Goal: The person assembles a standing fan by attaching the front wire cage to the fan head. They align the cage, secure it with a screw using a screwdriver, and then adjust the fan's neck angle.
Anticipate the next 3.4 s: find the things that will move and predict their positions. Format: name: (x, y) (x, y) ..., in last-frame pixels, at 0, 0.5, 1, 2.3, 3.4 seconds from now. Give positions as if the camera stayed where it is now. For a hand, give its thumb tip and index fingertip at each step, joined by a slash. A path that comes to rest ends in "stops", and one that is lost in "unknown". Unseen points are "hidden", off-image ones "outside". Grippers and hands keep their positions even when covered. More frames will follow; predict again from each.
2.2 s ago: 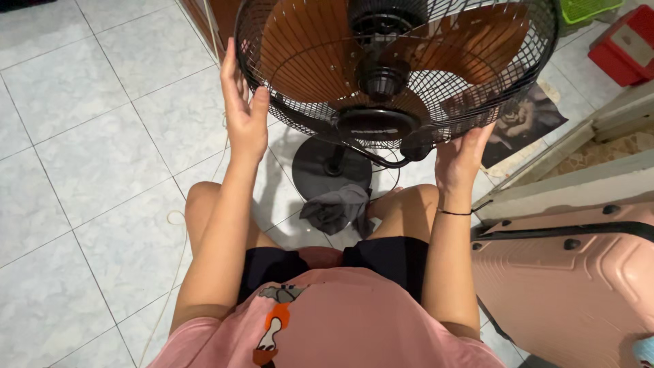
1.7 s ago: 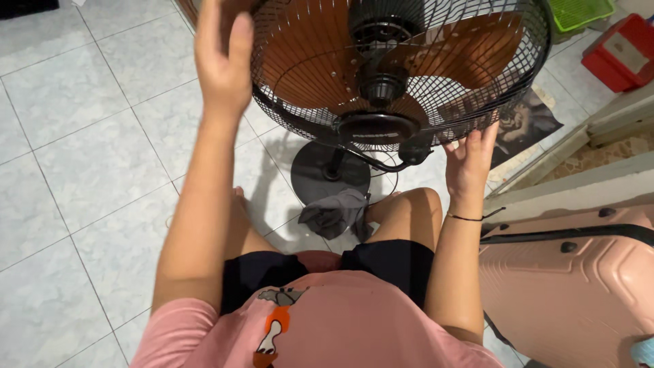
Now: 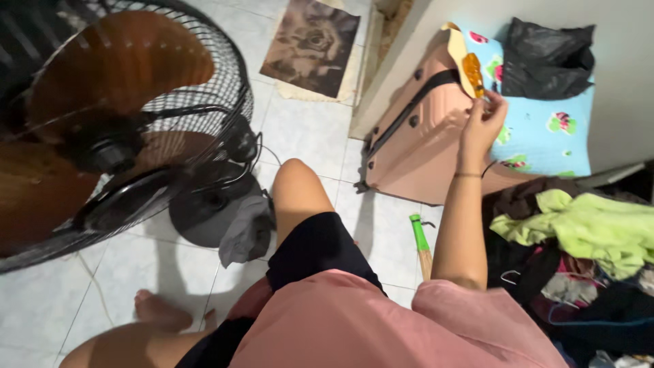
black standing fan with orange blades: (110, 151) (96, 151) hidden (40, 203) (40, 206)
black-handled screwdriver: hidden (506, 96) hidden outside outside
left hand: (149, 149)/(70, 55) (78, 180)/outside unknown
right hand: (477, 96)/(486, 88) (497, 95)/(508, 92) unknown

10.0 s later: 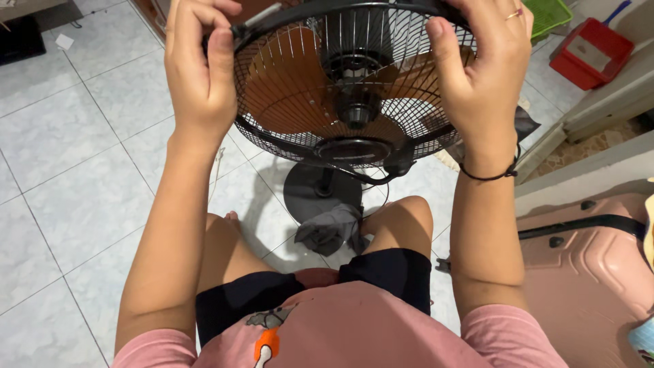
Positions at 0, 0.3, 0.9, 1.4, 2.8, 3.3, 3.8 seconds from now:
black standing fan with orange blades: (356, 107) (349, 108) (349, 108) (349, 108) (349, 108) (349, 108) (329, 112)
black-handled screwdriver: (241, 31) (298, 138) outside outside (412, 220) (257, 60) outside
left hand: (224, 26)/(224, 36) (292, 132)/(287, 128) (352, 247)/(364, 220) (347, 253)/(356, 234) (367, 238)/(377, 202) (242, 83)/(232, 59) (248, 8)/outside
right hand: (443, 31)/(446, 8) (400, 153)/(408, 110) outside (638, 266)/(648, 267) (470, 235)/(465, 223) (401, 80)/(421, 29) (385, 48)/(400, 4)

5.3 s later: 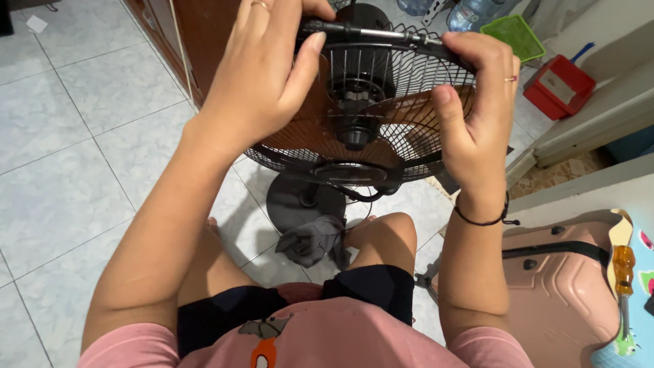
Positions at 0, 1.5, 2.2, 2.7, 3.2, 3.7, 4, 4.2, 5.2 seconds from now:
black-handled screwdriver: (339, 30) (346, 39) (341, 39) (345, 42) (342, 36) (351, 41) stops
left hand: (312, 40)/(314, 15) (317, 48)/(322, 35) (317, 43)/(326, 33) (316, 55)/(330, 34) (314, 45)/(325, 22) (318, 48)/(320, 27) (318, 52)/(325, 29) (322, 56)/(324, 31) (321, 49)/(330, 33)
right hand: (436, 87)/(452, 47) (431, 86)/(449, 55) (428, 90)/(446, 57) (430, 90)/(448, 58) (431, 93)/(449, 59) stops

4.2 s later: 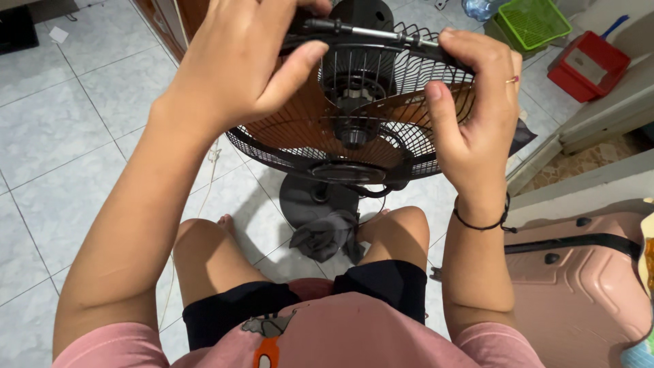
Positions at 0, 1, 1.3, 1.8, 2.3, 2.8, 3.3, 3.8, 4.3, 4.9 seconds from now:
black standing fan with orange blades: (353, 129) (351, 128) (352, 129) (353, 130) (354, 124) (359, 124) (359, 125) (360, 128) (360, 141) (357, 139)
black-handled screwdriver: (334, 26) (333, 25) (332, 29) (338, 29) (338, 25) (340, 44) (340, 57) (342, 63) (336, 86) (166, 82)
left hand: (305, 45)/(304, 18) (304, 38)/(311, 20) (309, 45)/(311, 24) (307, 34)/(318, 20) (320, 38)/(320, 20) (327, 56)/(327, 39) (341, 85)/(335, 38) (341, 84)/(339, 56) (343, 100)/(330, 76) (181, 81)/(195, 93)
right hand: (426, 78)/(446, 44) (425, 78)/(446, 44) (427, 79)/(445, 45) (428, 80)/(445, 48) (437, 75)/(453, 35) (435, 72)/(448, 57) (427, 85)/(440, 66) (430, 91)/(435, 70) (414, 109)/(433, 84) (511, 166)/(511, 99)

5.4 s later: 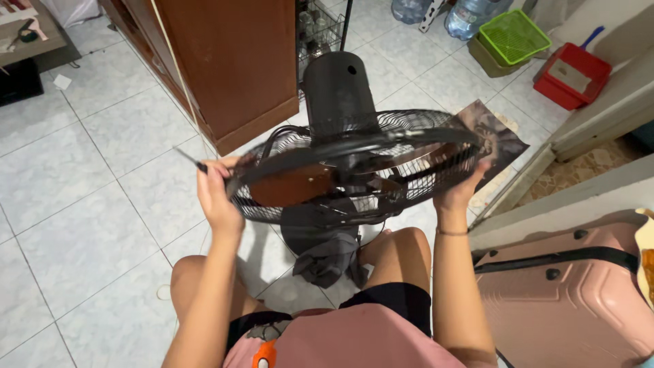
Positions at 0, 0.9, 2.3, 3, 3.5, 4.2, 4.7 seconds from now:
black standing fan with orange blades: (350, 172) (358, 176) (355, 173) (355, 172) (358, 170) (370, 161) (370, 161)
black-handled screwdriver: (202, 168) (251, 120) (344, 151) (344, 148) (346, 140) (472, 253) (598, 246)
left hand: (207, 168)/(222, 174) (241, 149)/(247, 124) (333, 158)/(333, 140) (329, 157)/(335, 137) (325, 155)/(327, 138) (476, 257)/(477, 242) (501, 271)/(526, 229)
right hand: (490, 163)/(457, 133) (533, 128)/(486, 98) (442, 134)/(429, 112) (441, 131)/(429, 114) (446, 130)/(433, 107) (489, 275)/(494, 260) (598, 255)/(604, 257)

